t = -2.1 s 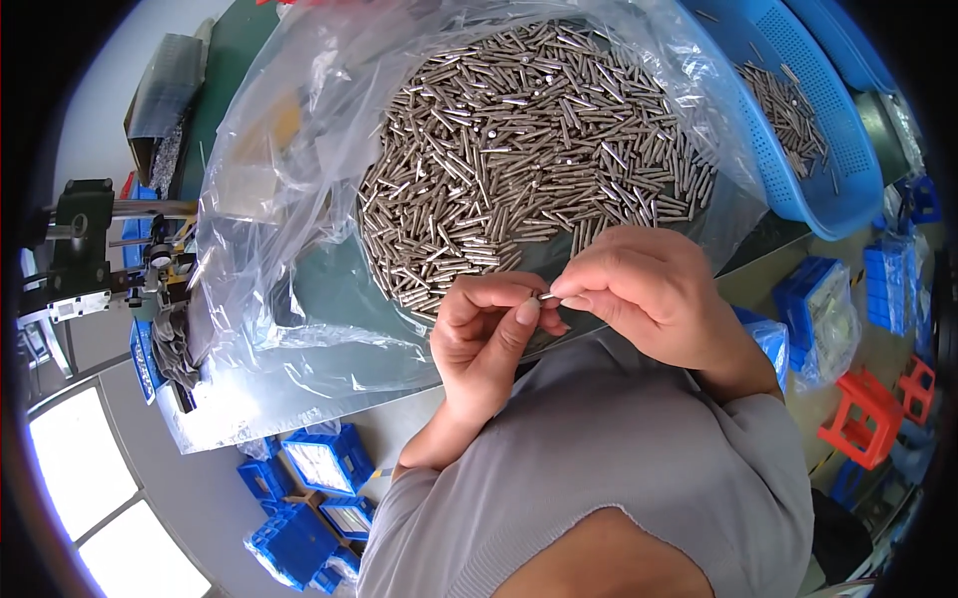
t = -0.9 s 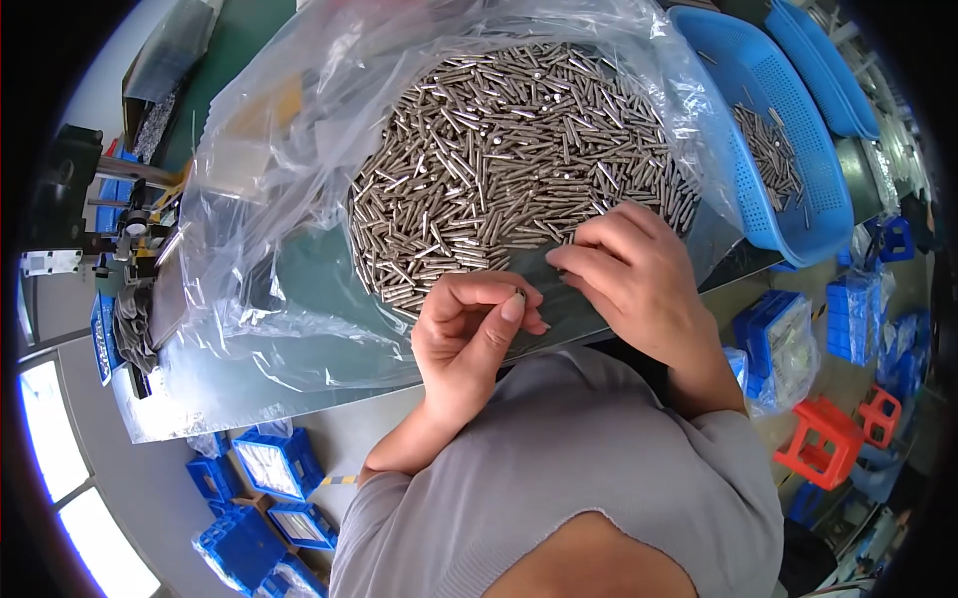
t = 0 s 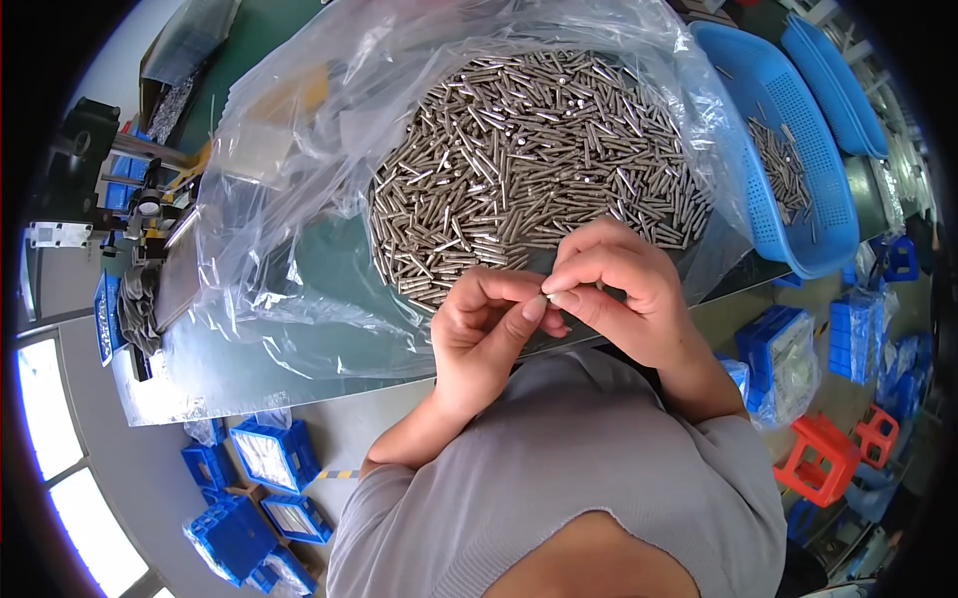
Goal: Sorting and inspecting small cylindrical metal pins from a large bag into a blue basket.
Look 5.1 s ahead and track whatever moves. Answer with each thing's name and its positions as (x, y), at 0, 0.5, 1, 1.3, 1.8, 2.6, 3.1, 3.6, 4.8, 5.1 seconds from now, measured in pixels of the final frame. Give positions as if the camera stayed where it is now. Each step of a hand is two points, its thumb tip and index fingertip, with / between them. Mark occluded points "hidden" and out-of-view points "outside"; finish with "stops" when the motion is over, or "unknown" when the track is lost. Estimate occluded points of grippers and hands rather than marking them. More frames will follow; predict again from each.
cylindrical metal pin: (549, 296) (725, 214) hidden hidden hidden hidden hidden hidden hidden hidden
cylindrical metal pin: hidden hidden (603, 225) (586, 235) (558, 292) (554, 302) (553, 294) (617, 272) hidden hidden
right hand: (563, 291)/(564, 281) (742, 229)/(752, 216) (609, 234)/(612, 218) (594, 248)/(607, 235) (566, 294)/(581, 282) (569, 293)/(576, 286) (567, 291)/(574, 282) (650, 266)/(661, 258) (581, 283)/(581, 273) (561, 300)/(567, 284)

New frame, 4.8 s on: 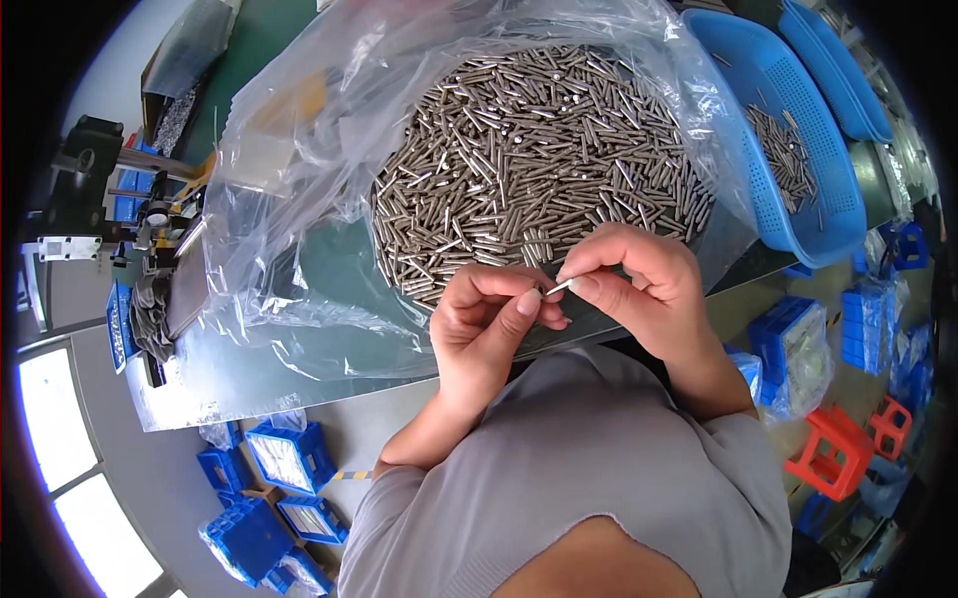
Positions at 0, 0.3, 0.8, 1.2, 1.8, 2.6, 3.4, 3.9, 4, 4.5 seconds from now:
small metal gauge: (539, 292) (537, 294) (540, 290) (543, 292) (513, 289) hidden (521, 304) (533, 294) stops
cylindrical metal pin: (558, 287) (546, 297) (548, 293) (728, 198) hidden hidden hidden hidden hidden hidden
cylindrical metal pin: hidden hidden hidden hidden hidden (533, 290) (699, 216) hidden hidden hidden
left hand: (531, 298)/(528, 287) (529, 305)/(527, 291) (533, 303)/(531, 290) (536, 304)/(534, 291) (506, 302)/(500, 290) (507, 299)/(503, 292) (515, 306)/(508, 299) (524, 303)/(521, 292) stops
right hand: (578, 279)/(579, 268) (559, 296)/(565, 281) (564, 298)/(570, 279) (742, 215)/(757, 202) (560, 251)/(560, 238) (536, 310)/(543, 288) (728, 232)/(740, 224) (602, 249)/(602, 233) (594, 250)/(596, 238) (576, 282)/(573, 271)

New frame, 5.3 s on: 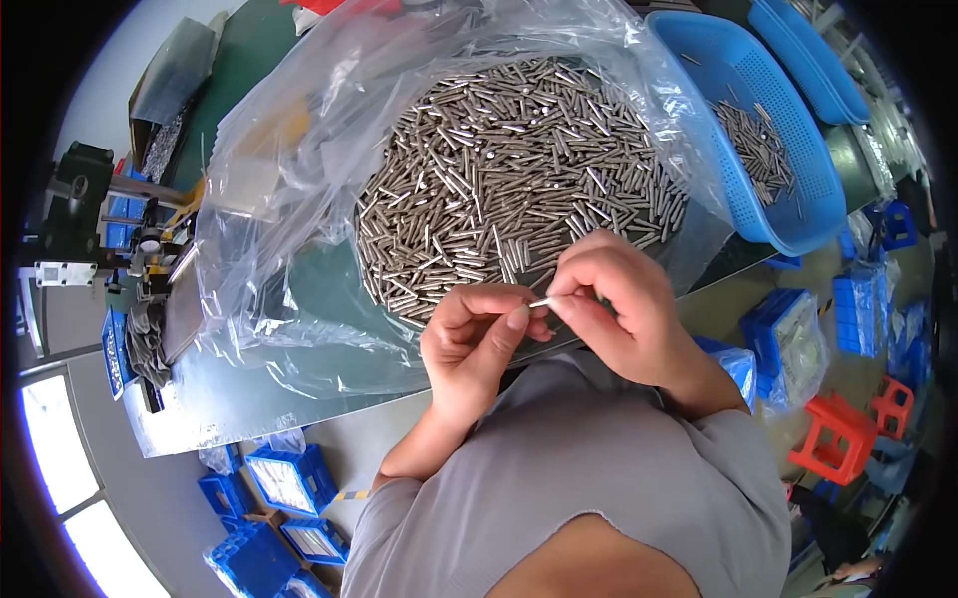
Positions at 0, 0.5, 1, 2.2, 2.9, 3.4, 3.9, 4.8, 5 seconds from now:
small metal gauge: (525, 303) (513, 296) (508, 297) (514, 300) (523, 323) (502, 292) (497, 296) (518, 298) (522, 297)
cylindrical metal pin: hidden (542, 276) (528, 279) (534, 297) (532, 326) hidden hidden hidden hidden
cylindrical metal pin: hidden hidden hidden hidden hidden (574, 260) (535, 278) (526, 301) (528, 301)
left hand: (517, 314)/(517, 302) (508, 305)/(505, 294) (502, 307)/(498, 297) (509, 310)/(507, 298) (516, 328)/(517, 318) (496, 304)/(490, 295) (488, 305)/(486, 298) (510, 308)/(508, 296) (512, 307)/(509, 294)
right hand: (569, 291)/(575, 284) (610, 250)/(608, 234) (569, 282)/(556, 270) (552, 294)/(549, 287) (539, 326)/(543, 310) (777, 180)/(783, 168) (553, 276)/(550, 265) (541, 309)/(543, 279) (547, 296)/(548, 280)

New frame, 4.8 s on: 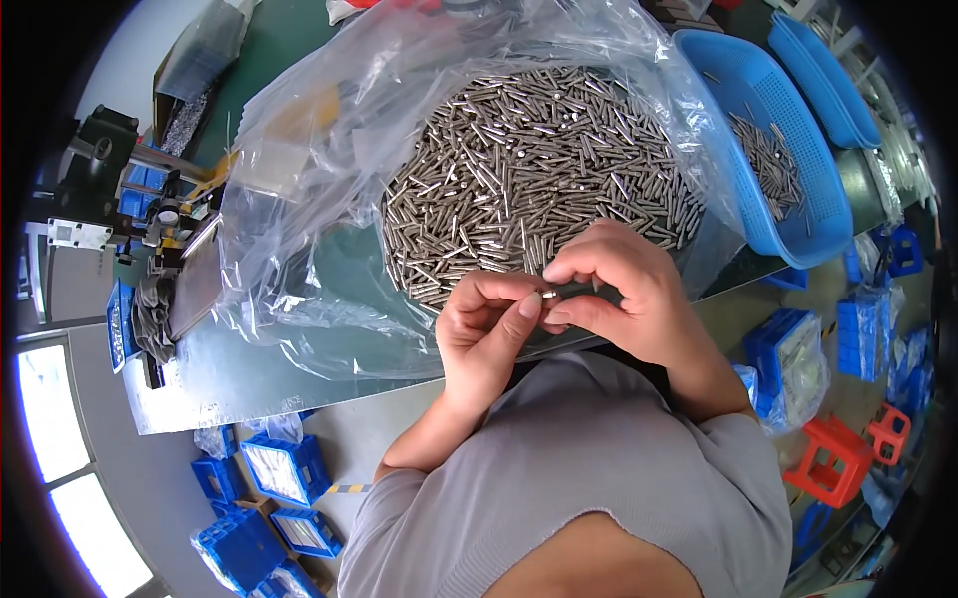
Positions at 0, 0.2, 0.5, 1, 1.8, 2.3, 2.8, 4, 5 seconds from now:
left hand: (531, 302)/(529, 290) (533, 302)/(530, 289) (534, 301)/(533, 292) (531, 297)/(529, 285) (542, 313)/(537, 291) stops
right hand: (562, 304)/(567, 274) (568, 292)/(571, 276) (568, 290)/(571, 284) (566, 280)/(572, 275) (572, 282)/(578, 277) stops

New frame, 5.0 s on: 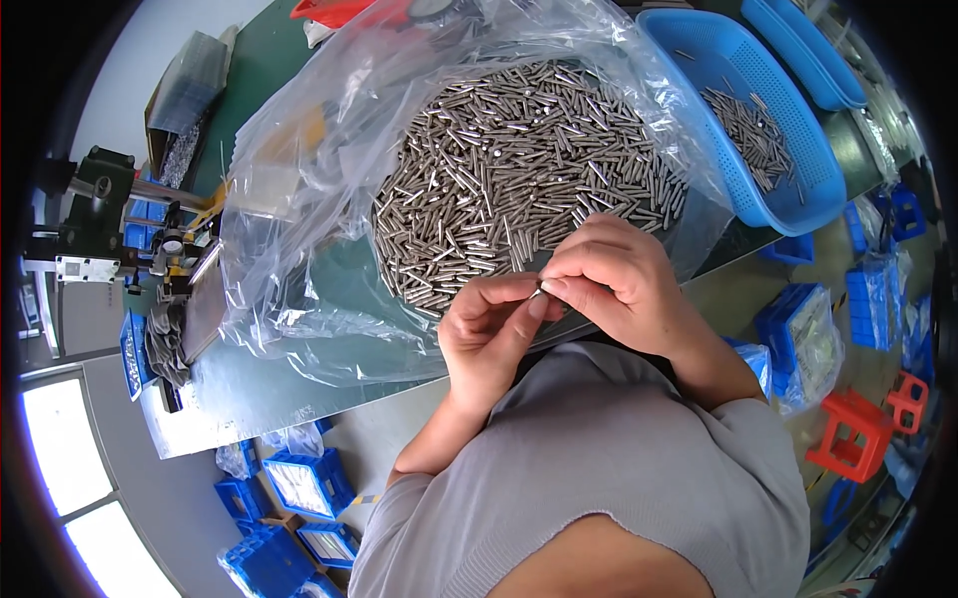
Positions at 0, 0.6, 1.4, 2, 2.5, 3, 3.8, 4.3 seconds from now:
small metal gauge: (537, 292) (532, 305) (524, 288) (531, 292) (528, 298) (535, 291) (519, 284) (525, 286)
cylindrical metal pin: (543, 284) (543, 303) hidden hidden hidden hidden hidden hidden
cylindrical metal pin: hidden hidden (579, 258) (546, 284) (534, 294) (541, 290) hidden hidden
left hand: (536, 304)/(529, 286) (525, 312)/(516, 304) (525, 298)/(513, 287) (528, 301)/(521, 285) (526, 305)/(522, 295) (528, 299)/(526, 287) (515, 293)/(512, 284) (518, 292)/(518, 281)
right hand: (557, 278)/(559, 275) (551, 305)/(557, 294) (584, 268)/(584, 251) (566, 271)/(566, 263) (542, 300)/(548, 285) (553, 287)/(560, 279) (567, 264)/(569, 249) (579, 265)/(582, 257)

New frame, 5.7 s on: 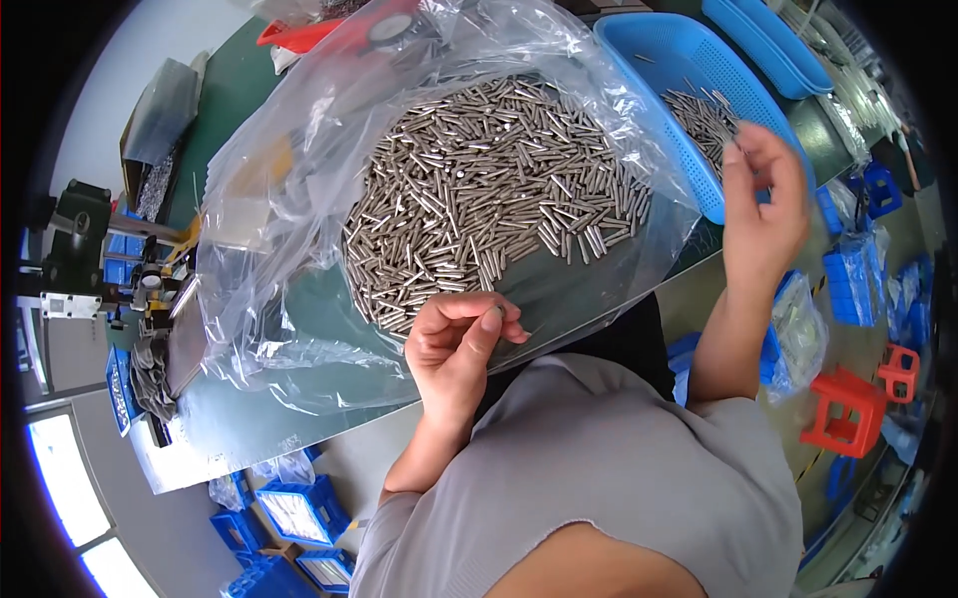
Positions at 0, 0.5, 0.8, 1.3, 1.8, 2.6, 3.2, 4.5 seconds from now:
small metal gauge: (497, 308) (494, 309) (488, 318) (471, 311) (476, 308) (476, 300) (475, 293) (467, 254)
cylindrical metal pin: hidden hidden hidden hidden (498, 300) (473, 317) hidden hidden
left hand: (488, 320)/(487, 309) (486, 316)/(485, 306) (482, 318)/(479, 309) (465, 313)/(463, 307) (468, 313)/(465, 310) (469, 323)/(467, 319) (471, 301)/(468, 295) (462, 260)/(459, 255)
right hand: (700, 172)/(709, 154) (539, 271)/(537, 258) (547, 279)/(548, 266) (535, 277)/(545, 270) (505, 310)/(517, 295) (482, 332)/(494, 313) (713, 144)/(721, 140) (519, 250)/(528, 241)

